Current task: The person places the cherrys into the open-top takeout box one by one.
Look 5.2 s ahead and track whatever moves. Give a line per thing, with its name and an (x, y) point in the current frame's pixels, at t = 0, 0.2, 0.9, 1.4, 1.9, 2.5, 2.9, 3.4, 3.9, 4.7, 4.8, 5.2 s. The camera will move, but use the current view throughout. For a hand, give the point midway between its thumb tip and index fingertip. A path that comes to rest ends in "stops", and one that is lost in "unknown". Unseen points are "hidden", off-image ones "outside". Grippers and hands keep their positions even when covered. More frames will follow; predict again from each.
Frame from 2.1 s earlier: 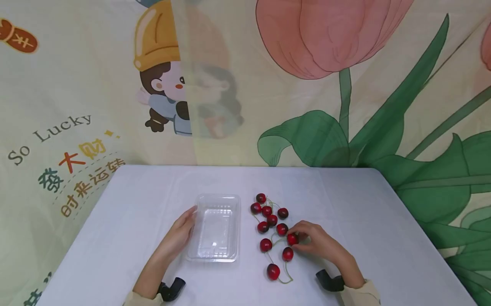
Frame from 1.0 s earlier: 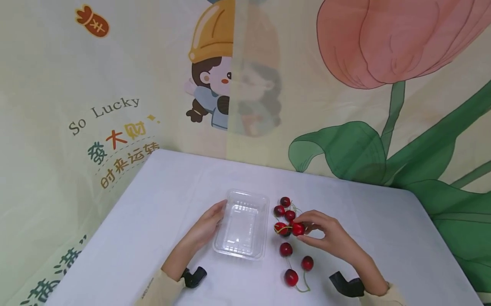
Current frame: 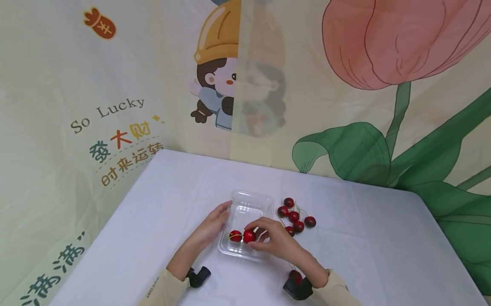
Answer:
pair of red cherries with joined stems: (242, 236) (239, 238) (238, 242) (238, 243) (232, 250) stops
pair of dark red cherries with joined stems: (305, 224) (305, 224) (305, 224) (305, 224) (305, 224) (305, 224) (301, 238) (302, 240) (305, 232) (266, 231) (257, 234) (244, 242)
left hand: (228, 208) (229, 208) (229, 208) (230, 209) (230, 210) (222, 217) unknown
right hand: (244, 239) (241, 242) (238, 248) (239, 247) (273, 230) (309, 235) (305, 236) (307, 238) (312, 232) (273, 231) (265, 233) (249, 240)

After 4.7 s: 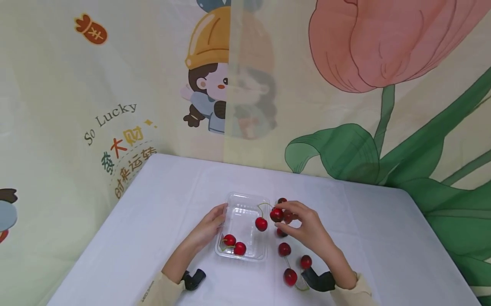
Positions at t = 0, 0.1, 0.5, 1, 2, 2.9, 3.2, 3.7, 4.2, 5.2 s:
pair of dark red cherries with joined stems: (269, 218) (261, 222) (248, 231) (244, 231) (248, 236) stops
right hand: (275, 218) (268, 221) (253, 229) (245, 228) (244, 234) (254, 229) (268, 227) (292, 243) (303, 268) (293, 263)

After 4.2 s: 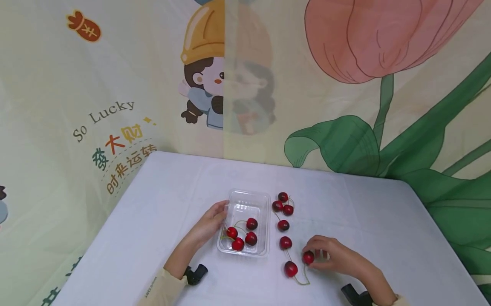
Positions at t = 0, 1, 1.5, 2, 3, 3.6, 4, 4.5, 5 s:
pair of red cherries with joined stems: (299, 263) (290, 264) (278, 259) (262, 226) (245, 220) (241, 219) (240, 218) (241, 219) (237, 225)
right hand: (303, 263) (292, 258) (283, 251) (270, 221) (249, 215) (244, 217) (243, 219) (244, 218) (266, 205)

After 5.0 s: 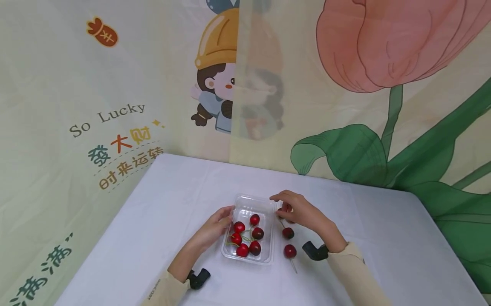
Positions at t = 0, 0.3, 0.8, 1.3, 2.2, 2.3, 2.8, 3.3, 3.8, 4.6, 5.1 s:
single red cherry: (294, 217) (294, 217) (291, 227) (292, 228) (290, 225) (286, 226) (254, 235) (243, 240) stops
right hand: (272, 210) (287, 211) (288, 229) (289, 232) (287, 231) (283, 231) (250, 240) (237, 246) (236, 248) (245, 245) (271, 234)

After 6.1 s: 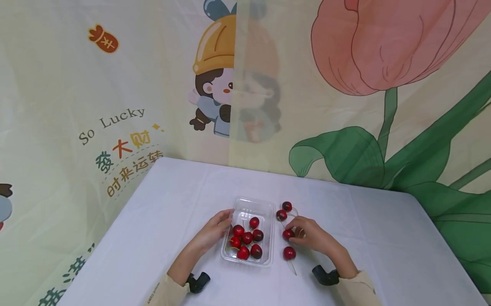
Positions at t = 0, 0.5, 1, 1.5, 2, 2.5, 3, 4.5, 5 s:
single red cherry: (288, 235) (289, 225) (276, 219) (253, 222) (247, 226) stops
right hand: (286, 237) (288, 229) (274, 223) (250, 227) (244, 230) (244, 230) (246, 229) (283, 257) (285, 249)

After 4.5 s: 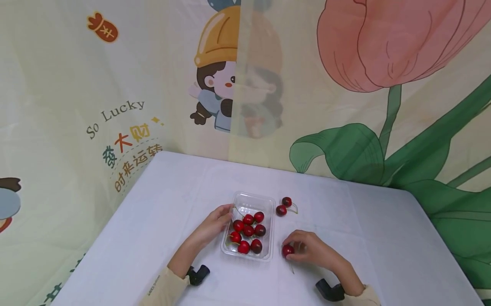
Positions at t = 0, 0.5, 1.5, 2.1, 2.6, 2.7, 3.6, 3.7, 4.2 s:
single red cherry: (288, 250) (288, 242) (255, 208) (243, 208) (241, 212) stops
right hand: (283, 253) (284, 245) (251, 211) (237, 211) (236, 216) (236, 217) (268, 203) (276, 202) (293, 204)

